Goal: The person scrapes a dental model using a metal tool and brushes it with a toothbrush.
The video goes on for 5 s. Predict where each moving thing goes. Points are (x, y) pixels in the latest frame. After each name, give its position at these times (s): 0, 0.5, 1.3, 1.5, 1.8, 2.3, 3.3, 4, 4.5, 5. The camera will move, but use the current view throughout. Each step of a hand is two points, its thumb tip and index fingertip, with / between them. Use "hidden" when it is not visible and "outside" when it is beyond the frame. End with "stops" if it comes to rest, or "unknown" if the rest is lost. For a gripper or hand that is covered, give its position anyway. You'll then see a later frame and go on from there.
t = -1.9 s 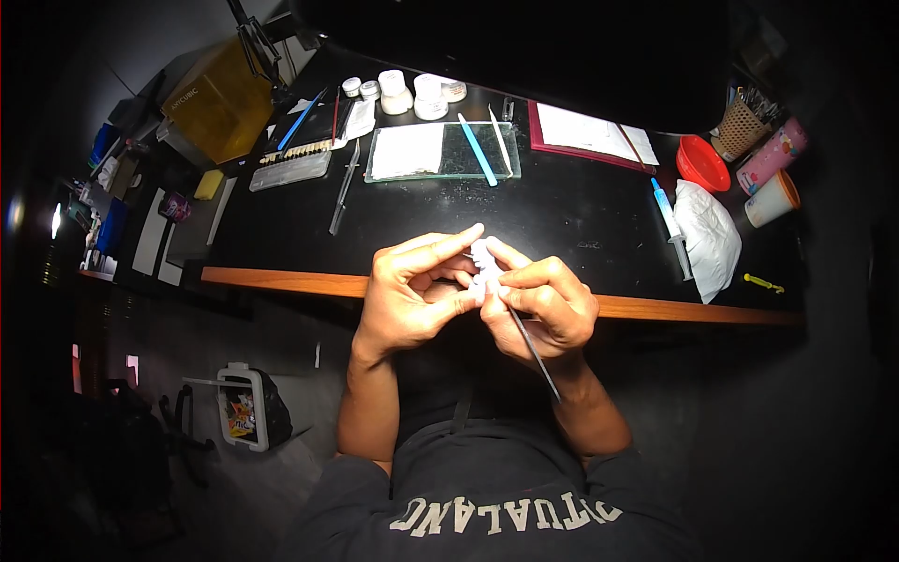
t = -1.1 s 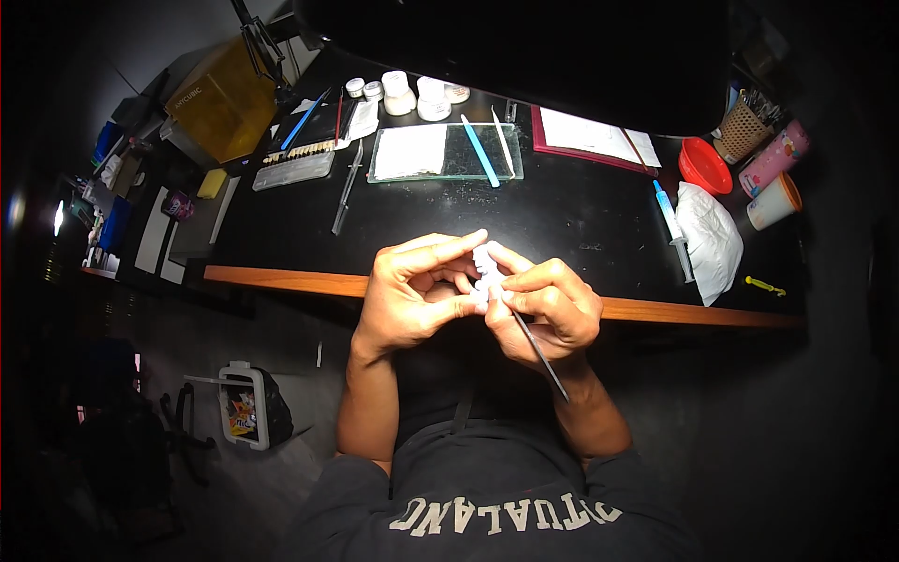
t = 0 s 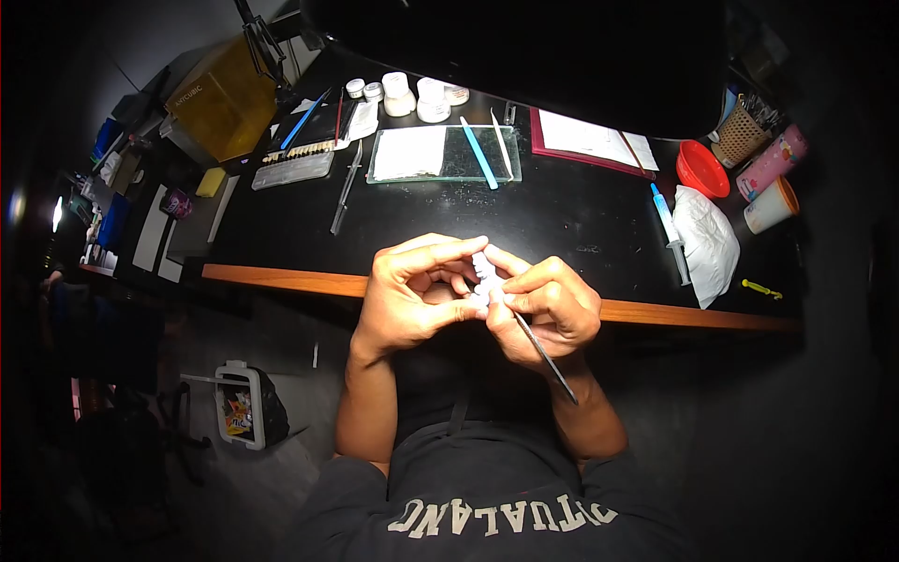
pale gray dental model: (486, 278) (483, 279) (483, 278) (484, 275) (481, 272) (466, 257) (467, 261) (473, 256) (478, 276) (481, 284)
metal scalpel: (538, 347) (551, 335) (551, 332) (553, 334) (551, 329) (623, 280) (778, 308) (745, 313) (599, 293) (601, 300)
yellow toothbrush: (761, 288) (761, 288) (761, 288) (761, 288) (761, 288) (761, 288) (759, 288) (740, 240) (529, 249) (525, 266)
left hand: (487, 316)/(485, 241) (485, 309)/(488, 245) (481, 309)/(488, 244) (482, 309)/(488, 241) (478, 297)/(486, 237) (475, 284)/(461, 223) (472, 287)/(464, 226) (471, 288)/(475, 223) (471, 303)/(490, 241) (473, 291)/(487, 238)
right hand: (492, 291)/(511, 301) (498, 292)/(516, 298) (496, 292)/(513, 295) (498, 294)/(518, 299) (501, 292)/(515, 297) (580, 249)/(588, 246) (771, 274)/(779, 306) (736, 256)/(743, 280) (549, 257)/(577, 271) (535, 273)/(576, 286)

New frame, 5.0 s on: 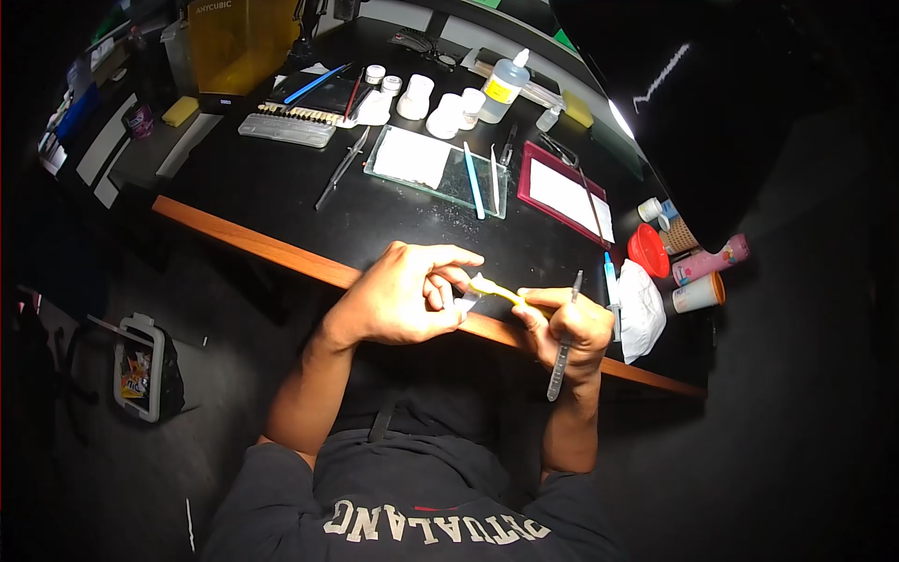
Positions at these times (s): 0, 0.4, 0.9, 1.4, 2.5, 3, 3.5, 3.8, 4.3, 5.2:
metal scalpel: (566, 339) (561, 337) (576, 325) (573, 327) (581, 313) (528, 336) (527, 341) (529, 341) (532, 344) (530, 351)
yellow toothbrush: (513, 296) (507, 305) (529, 291) (524, 291) (560, 283) stops
left hand: (454, 307)/(478, 262) (446, 317)/(484, 262) (441, 323)/(488, 260) (441, 324)/(488, 261) (442, 321)/(480, 280) (448, 313)/(468, 289) (460, 319)/(477, 287) (463, 320)/(480, 279) (459, 320)/(483, 279) (459, 315)/(475, 286)
right hand: (513, 304)/(546, 323) (510, 314)/(539, 325) (531, 296)/(555, 310) (538, 300)/(560, 313) (552, 285)/(574, 301) (474, 312)/(512, 330) (478, 313)/(513, 332) (477, 314)/(514, 332) (477, 322)/(517, 337) (488, 327)/(518, 345)

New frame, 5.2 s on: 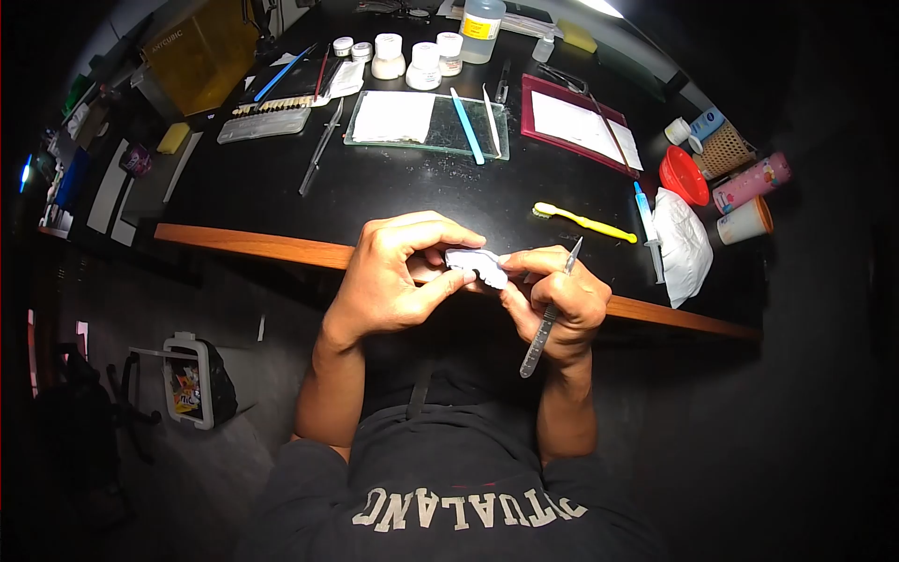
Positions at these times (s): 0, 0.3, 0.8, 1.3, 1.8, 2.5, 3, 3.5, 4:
pale gray dental model: (478, 266) (476, 265) (474, 258) (485, 253) (482, 261) (477, 259) (464, 246) (467, 253) (472, 256)
metal scalpel: (552, 308) (549, 308) (552, 305) (548, 300) (545, 297) (552, 298) (589, 310) (577, 299) (541, 289)
left hand: (464, 276)/(476, 240) (462, 273)/(472, 240) (465, 272)/(473, 236) (466, 274)/(479, 233) (472, 294)/(492, 238) (479, 307)/(488, 236) (482, 299)/(473, 216) (489, 296)/(471, 221) (494, 296)/(473, 224)
right hand: (500, 284)/(535, 303) (499, 281)/(537, 301) (498, 277)/(537, 298) (509, 267)/(532, 286) (513, 268)/(516, 254) (503, 267)/(528, 278) (604, 277)/(528, 243) (605, 269)/(548, 254) (506, 262)/(516, 249)

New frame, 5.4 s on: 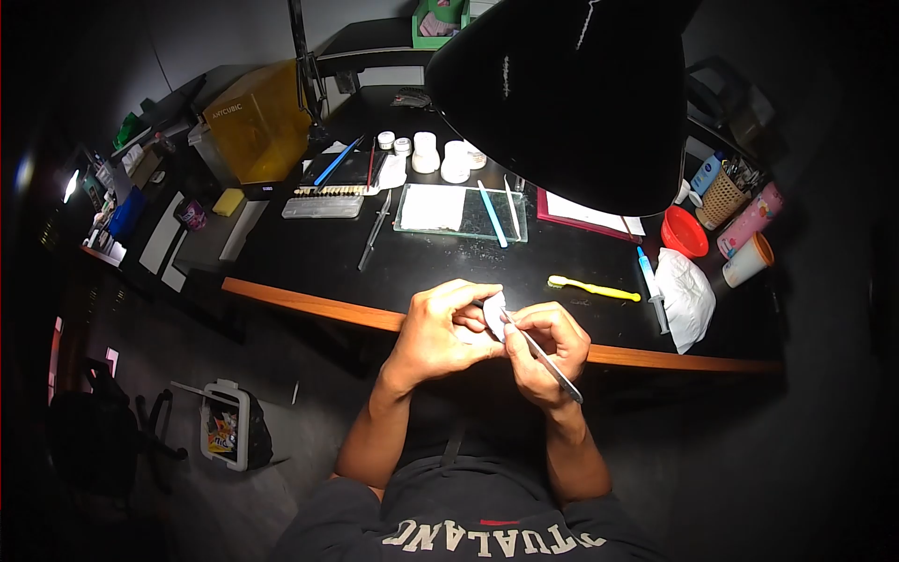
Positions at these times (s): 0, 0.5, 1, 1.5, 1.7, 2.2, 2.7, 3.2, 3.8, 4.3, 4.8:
left hand: (505, 338)/(500, 288) (492, 326)/(497, 296) (492, 330)/(497, 304) stops
right hand: (510, 326)/(517, 324) (515, 333)/(527, 337) (511, 334)/(527, 339) stops

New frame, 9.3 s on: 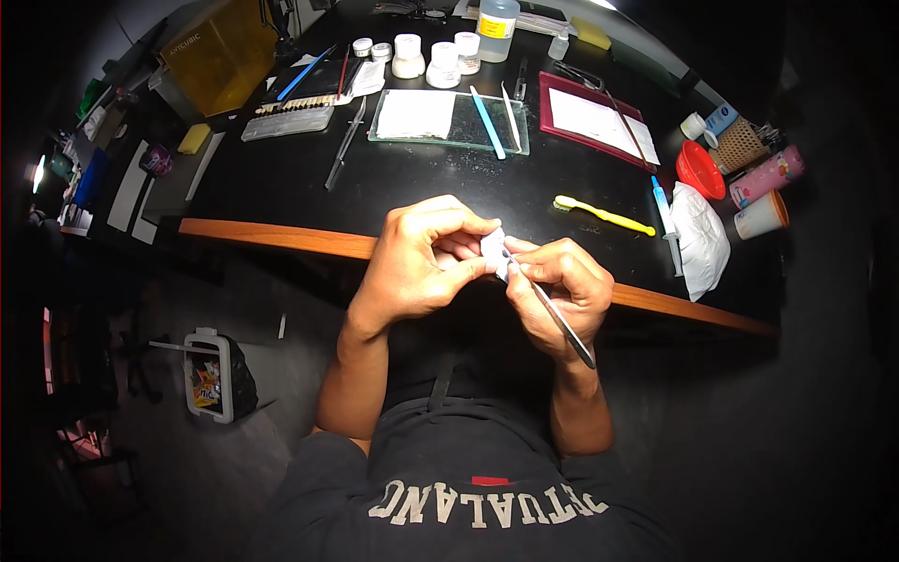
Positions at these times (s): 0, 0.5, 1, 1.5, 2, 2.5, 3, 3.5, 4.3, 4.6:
pale gray dental model: (494, 253) (495, 255) (495, 253) (495, 252) (493, 253) (493, 252) (493, 251) (497, 246) (500, 235) (491, 230)
metal scalpel: (549, 308) (548, 311) (547, 313) (536, 317) (532, 319) (534, 314) (536, 312) (563, 299) (635, 247) (627, 230)
left hand: (493, 264)/(496, 228) (496, 266)/(491, 233) (487, 259)/(498, 230) (489, 258)/(497, 234) (486, 258)/(493, 234) (488, 256)/(495, 233) (483, 256)/(494, 230) (485, 248)/(493, 221) (474, 228)/(475, 221) (472, 224)/(470, 210)
right hand: (509, 269)/(524, 273) (508, 270)/(527, 275) (512, 269)/(527, 276) (508, 271)/(524, 281) (504, 274)/(522, 285) (508, 271)/(526, 285) (507, 274)/(525, 281) (526, 256)/(534, 263) (618, 194)/(600, 208) (600, 193)/(613, 203)

